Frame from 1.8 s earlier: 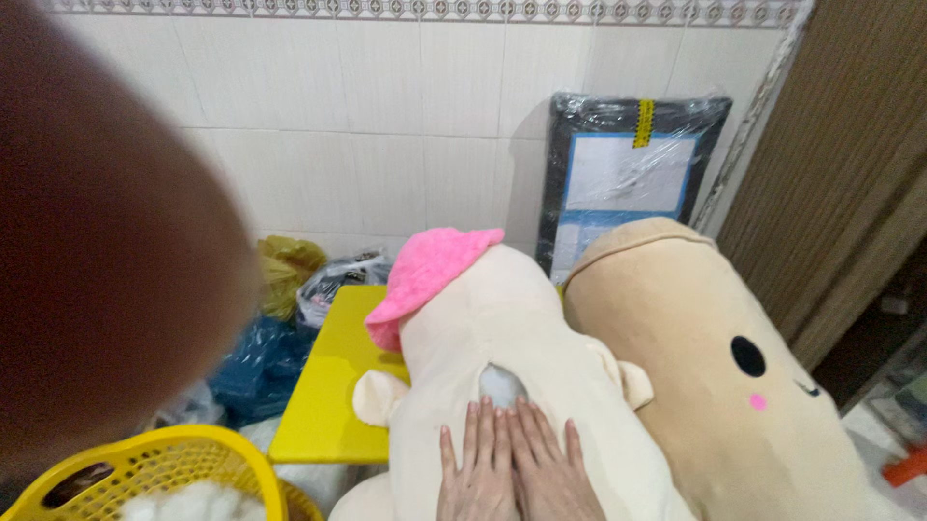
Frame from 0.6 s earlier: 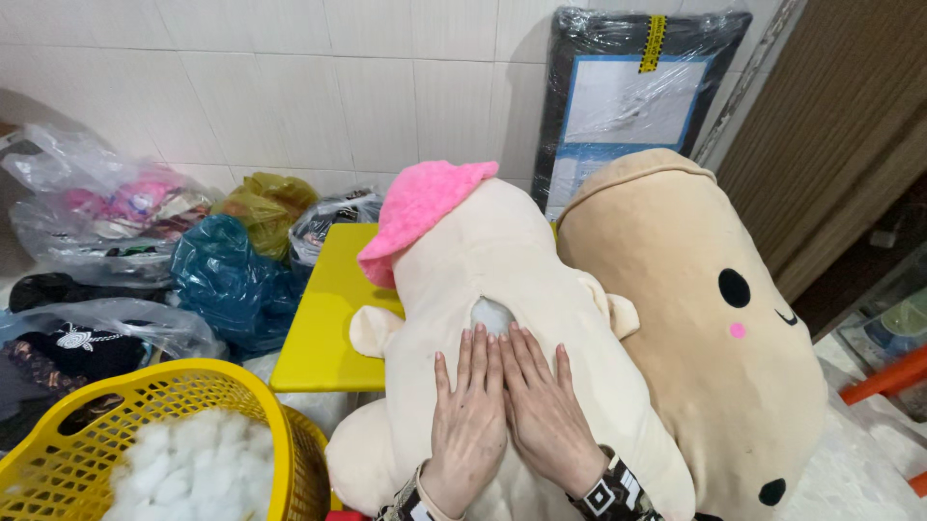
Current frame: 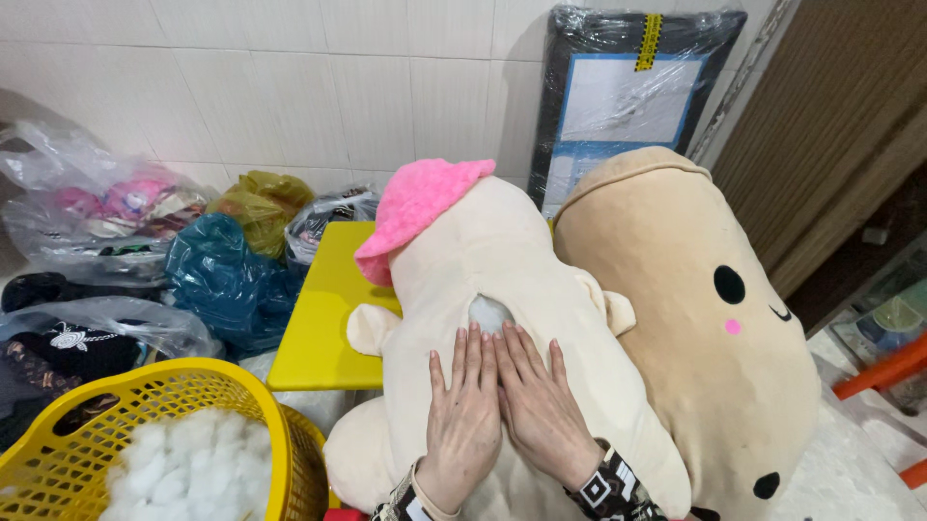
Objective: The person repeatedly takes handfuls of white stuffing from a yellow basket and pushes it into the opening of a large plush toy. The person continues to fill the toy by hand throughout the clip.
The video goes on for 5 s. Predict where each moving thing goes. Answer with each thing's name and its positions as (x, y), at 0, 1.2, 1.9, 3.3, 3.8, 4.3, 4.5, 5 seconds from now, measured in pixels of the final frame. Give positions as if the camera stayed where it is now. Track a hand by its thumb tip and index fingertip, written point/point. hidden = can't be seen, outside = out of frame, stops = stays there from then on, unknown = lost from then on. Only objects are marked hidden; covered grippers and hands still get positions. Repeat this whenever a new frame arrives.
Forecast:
cream plush toy with pink hat: (495, 330) (495, 330) (495, 330) (495, 330) (495, 330) (487, 345) (483, 345) (476, 353)
handful of white stuffing: hidden hidden hidden hidden hidden (487, 328) (488, 327) (473, 348)
left hand: (492, 396)/(484, 337) (493, 396)/(485, 342) (492, 402)/(487, 346) (489, 402)/(484, 343) (482, 398)/(467, 341) (494, 395)/(444, 334) (496, 395)/(442, 333) (444, 377)/(452, 345)
right hand: (500, 395)/(499, 337) (503, 395)/(499, 339) (501, 400)/(499, 344) (501, 399)/(496, 342) (493, 379)/(495, 323) (502, 338)/(496, 328) (515, 322)/(510, 315) (481, 397)/(491, 306)

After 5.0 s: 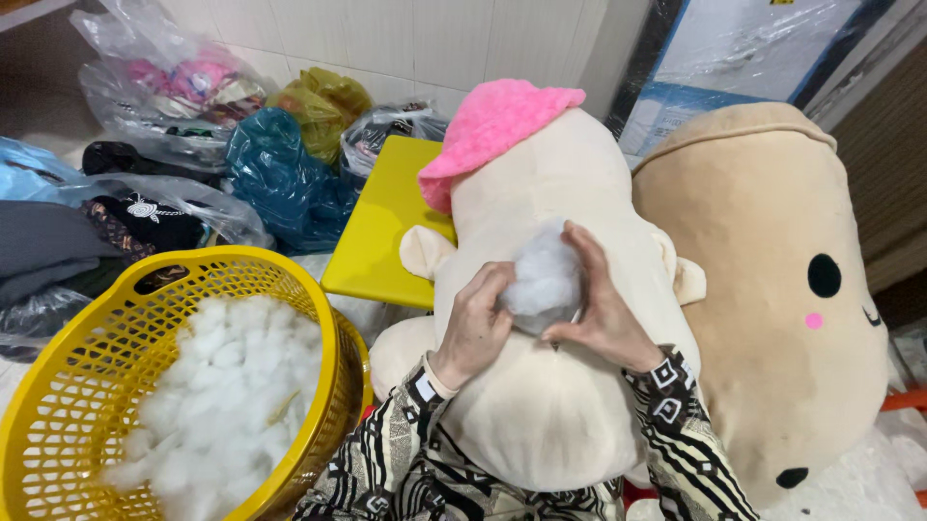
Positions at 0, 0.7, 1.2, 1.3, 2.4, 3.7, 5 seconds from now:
cream plush toy with pink hat: (547, 282) (549, 284) (535, 296) (535, 296) (535, 296) (535, 296) (571, 286)
handful of white stuffing: (542, 278) (382, 238) (283, 315) (259, 323) (239, 366) hidden hidden
left hand: (506, 301)/(520, 271) (329, 217)/(327, 217) (253, 313)/(248, 296) (243, 326)/(224, 303) (186, 375)/(190, 353) (386, 370)/(343, 311) (504, 339)/(457, 231)
right hand: (541, 326)/(572, 237) (552, 329)/(548, 282) (268, 324)/(248, 267) (258, 327)/(245, 298) (295, 362)/(264, 309) (454, 266)/(430, 190) (532, 267)/(534, 246)

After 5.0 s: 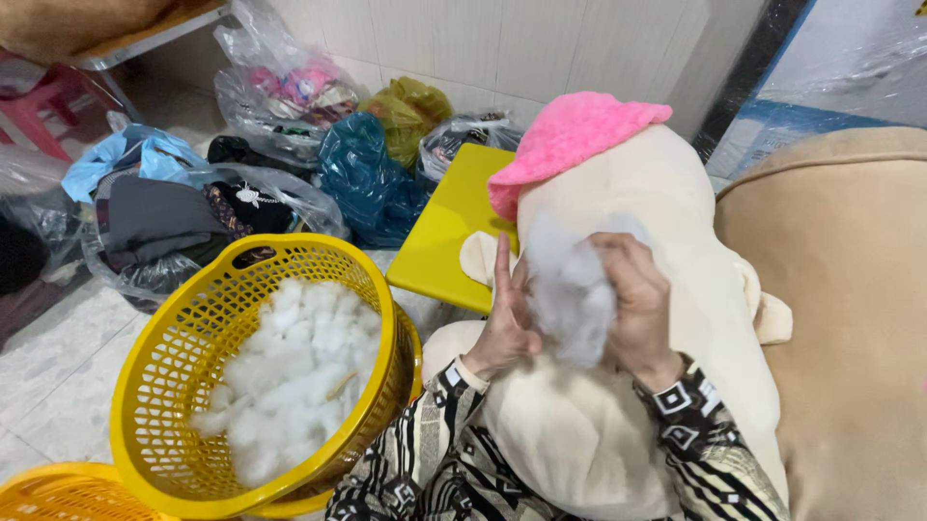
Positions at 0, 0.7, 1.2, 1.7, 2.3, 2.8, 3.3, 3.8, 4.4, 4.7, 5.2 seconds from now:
cream plush toy with pink hat: (616, 304) (601, 299) (611, 298) (481, 248) stops
handful of white stuffing: (568, 292) (546, 292) (310, 267) (294, 337) (323, 329) (310, 337) (280, 351) (238, 364) (214, 405) (224, 408) (225, 387)
left hand: (538, 349)/(505, 235) (559, 326)/(553, 264) (288, 266)/(287, 251) (244, 327)/(254, 306) (307, 347)/(269, 312) (209, 369)/(206, 335) (288, 372)/(260, 341) (231, 420)/(221, 406) (235, 411)/(205, 379) (240, 418)/(226, 396) (181, 395)/(184, 369)
right hand: (575, 280)/(580, 258) (543, 338)/(563, 241) (546, 339)/(567, 223) (328, 330)/(321, 315) (342, 329)/(333, 286) (351, 323)/(342, 302) (286, 352)/(280, 331) (262, 319)/(226, 298) (215, 405)/(181, 401) (238, 342)/(205, 326) (253, 375)/(238, 368)

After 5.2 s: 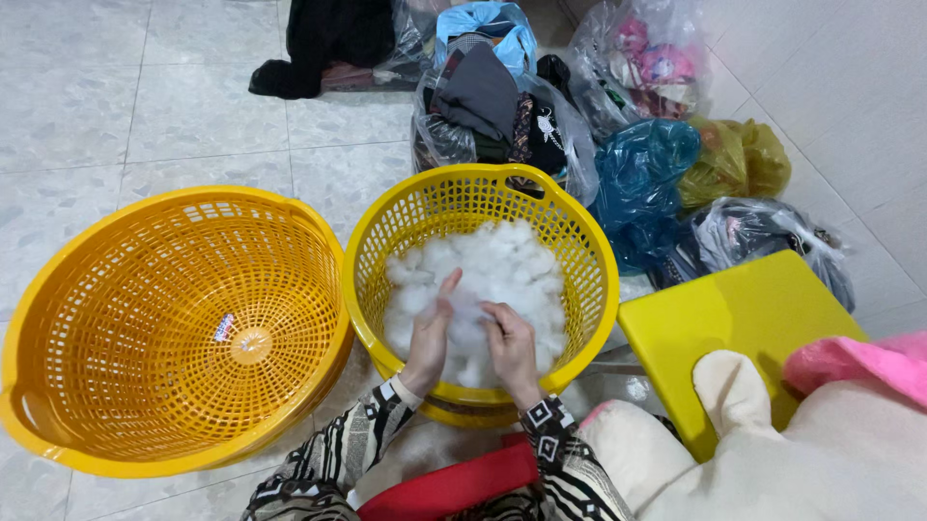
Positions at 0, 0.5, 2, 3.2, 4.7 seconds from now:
cream plush toy with pink hat: (826, 460) (826, 460) (826, 460) outside (874, 486)
handful of white stuffing: (466, 316) (531, 315) hidden hidden hidden
handful of white stuffing: hidden hidden hidden outside (511, 306)
left hand: (445, 299)/(456, 277) (474, 331)/(465, 280) (641, 407)/(665, 348) outside (478, 282)/(497, 267)
right hand: (486, 322)/(481, 306) (537, 316)/(544, 306) (605, 493)/(647, 433) outside (542, 345)/(533, 322)

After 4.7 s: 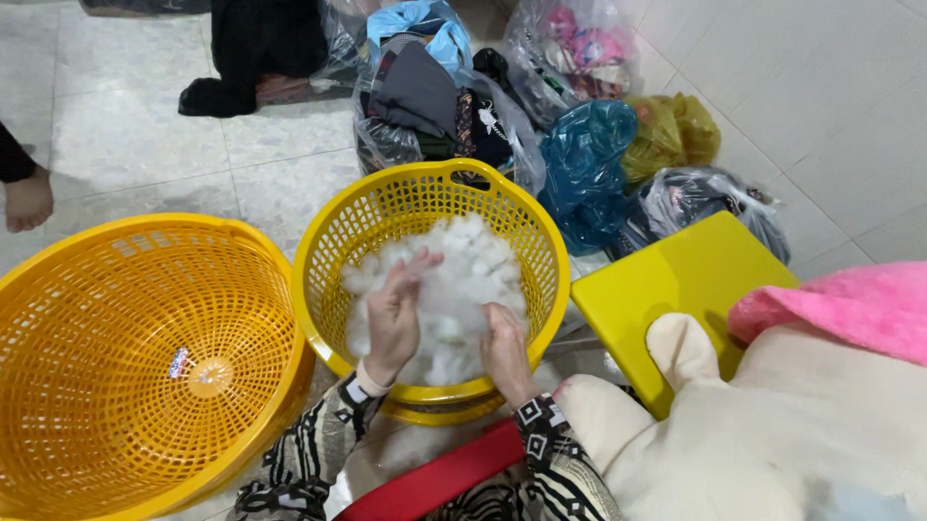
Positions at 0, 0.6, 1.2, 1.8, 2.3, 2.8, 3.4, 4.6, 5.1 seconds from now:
cream plush toy with pink hat: (804, 427) (804, 427) (804, 427) (804, 427) (804, 427) (804, 427) (804, 427) (804, 427) outside
handful of white stuffing: (455, 301) (493, 314) (623, 321) (472, 344) (482, 325) (493, 325) (505, 324) hidden hidden
left hand: (414, 282)/(432, 265) (479, 342)/(470, 292) (448, 346)/(443, 320) (461, 326)/(467, 307) (431, 282)/(433, 264) (484, 349)/(483, 309) (405, 343)/(410, 297) (574, 380)/(591, 323) outside
right hand: (493, 335)/(481, 314) (504, 316)/(501, 305) (592, 311)/(605, 299) (474, 346)/(473, 331) (492, 339)/(496, 322) (496, 332)/(505, 315) (505, 334)/(510, 322) outside/(653, 489) outside

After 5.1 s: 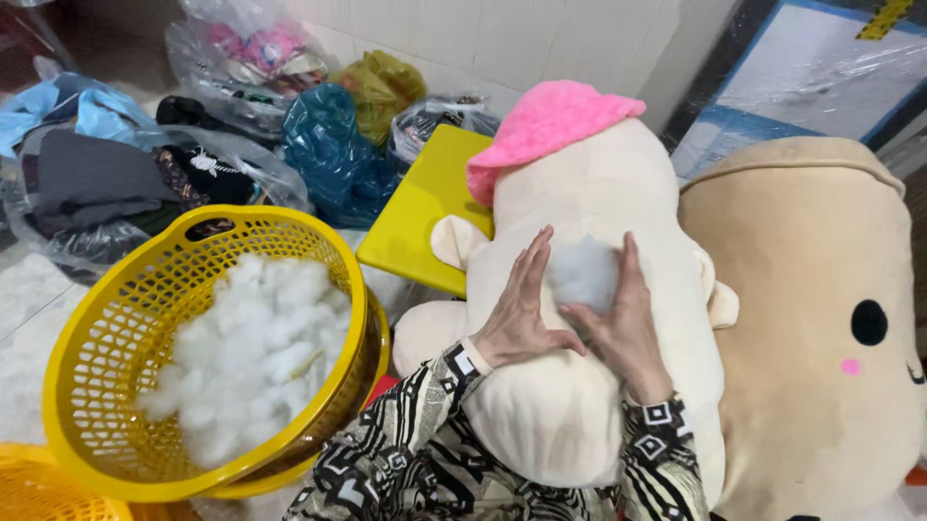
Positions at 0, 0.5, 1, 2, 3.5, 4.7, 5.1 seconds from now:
cream plush toy with pink hat: (587, 287) (584, 283) (586, 277) (491, 235) stops
handful of white stuffing: (584, 275) (601, 303) (625, 312) (299, 315) (260, 340) (306, 357) (109, 375)
left hand: (585, 355)/(544, 239) (611, 329)/(618, 247) (600, 323)/(610, 304) (264, 309)/(272, 288) (220, 358)/(233, 352) (286, 359)/(293, 353) (88, 382)/(70, 360)
right hand: (569, 306)/(625, 241) (614, 282)/(607, 286) (673, 291)/(646, 304) (284, 287)/(283, 266) (257, 326)/(251, 320) (294, 367)/(296, 366) (284, 372)/(270, 348)

